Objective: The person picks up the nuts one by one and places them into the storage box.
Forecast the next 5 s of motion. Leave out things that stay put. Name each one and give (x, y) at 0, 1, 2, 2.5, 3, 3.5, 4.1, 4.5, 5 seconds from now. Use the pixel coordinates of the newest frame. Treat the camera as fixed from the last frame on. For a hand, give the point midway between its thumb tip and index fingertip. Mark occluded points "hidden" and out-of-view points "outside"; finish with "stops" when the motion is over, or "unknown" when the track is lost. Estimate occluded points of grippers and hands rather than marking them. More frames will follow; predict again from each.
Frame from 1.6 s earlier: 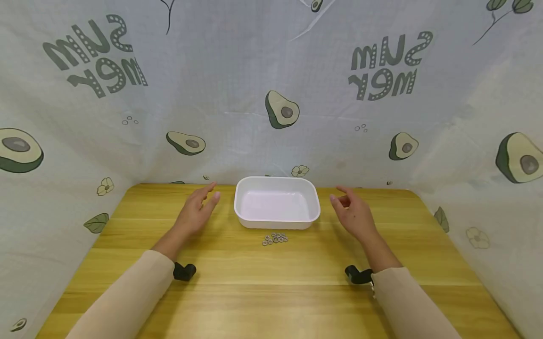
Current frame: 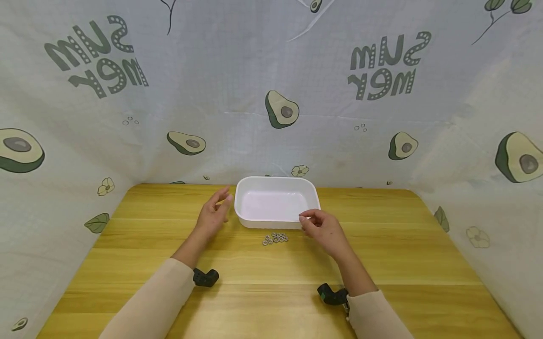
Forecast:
small silver hex nut: (286, 239) (286, 239) (285, 239) (285, 239) (285, 239) (282, 234) (279, 212) (276, 199) (276, 195)
left hand: (239, 192) (244, 197) stops
right hand: (310, 220) (296, 242) (295, 244) (295, 245) (294, 244) (292, 239) (290, 214) (287, 202) (286, 196)

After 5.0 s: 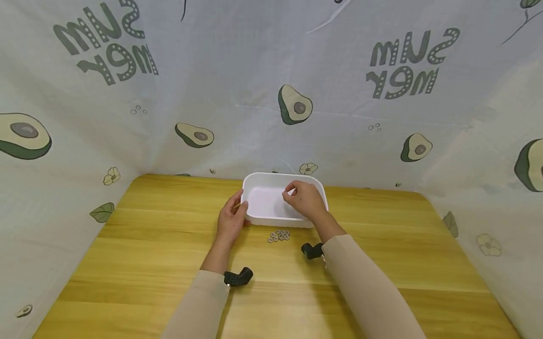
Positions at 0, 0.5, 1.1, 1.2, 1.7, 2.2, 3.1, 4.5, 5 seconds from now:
right hand: (294, 195) (295, 196) (294, 195) (295, 194) (296, 191) (302, 201) (302, 236) (299, 247) (302, 240)

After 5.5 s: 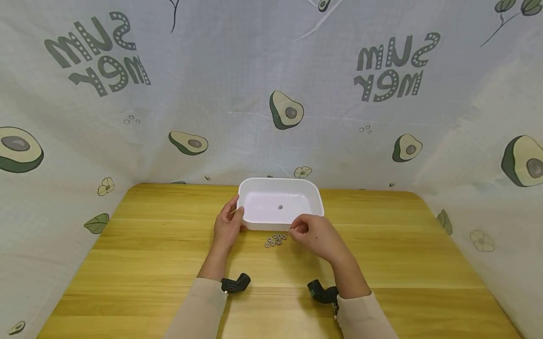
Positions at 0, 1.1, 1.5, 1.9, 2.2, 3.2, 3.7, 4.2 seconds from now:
small silver hex nut: (291, 229) (286, 210) (284, 205) (282, 203) (281, 198) (269, 212) stops
right hand: (300, 234) (297, 213) (295, 208) (293, 205) (292, 201) (291, 202) (292, 206) (292, 216)

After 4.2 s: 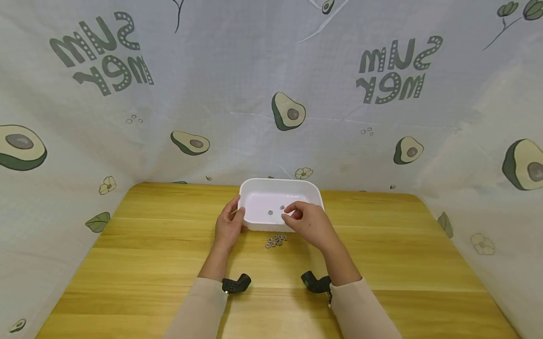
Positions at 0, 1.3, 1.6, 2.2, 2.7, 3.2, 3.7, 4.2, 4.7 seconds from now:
larger silver hex nut: (278, 243) (278, 243) (278, 243) (279, 244) (279, 244) (281, 242) (286, 235) (290, 227) (292, 219)
right hand: (293, 217) (289, 248) (289, 248) (288, 250) (289, 252) (291, 249) (296, 241) (301, 233) (302, 223)

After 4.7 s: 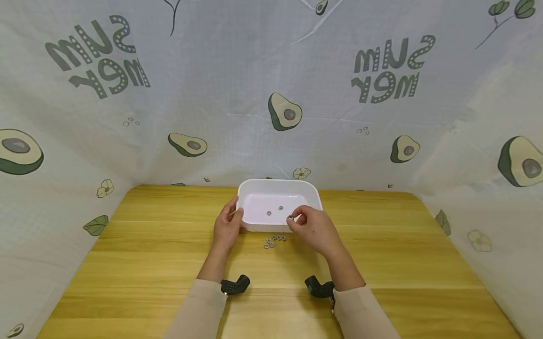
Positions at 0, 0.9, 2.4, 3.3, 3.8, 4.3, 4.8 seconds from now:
larger silver hex nut: (289, 218) (285, 206) (280, 216) stops
right hand: (299, 222) (294, 209) (297, 201) (297, 224) (292, 241) (293, 246) (294, 249)

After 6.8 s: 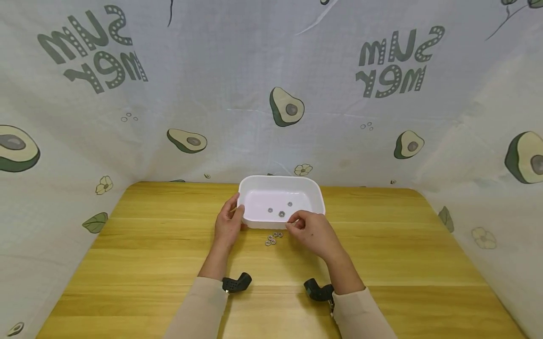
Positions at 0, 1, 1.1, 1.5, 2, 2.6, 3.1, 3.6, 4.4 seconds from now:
small silver hex nut: (287, 223) (291, 200) (291, 200) (292, 200) (290, 212) stops
right hand: (298, 228) (302, 204) (302, 205) (303, 205) (301, 202) (299, 207) (289, 226) (284, 246) (281, 248)

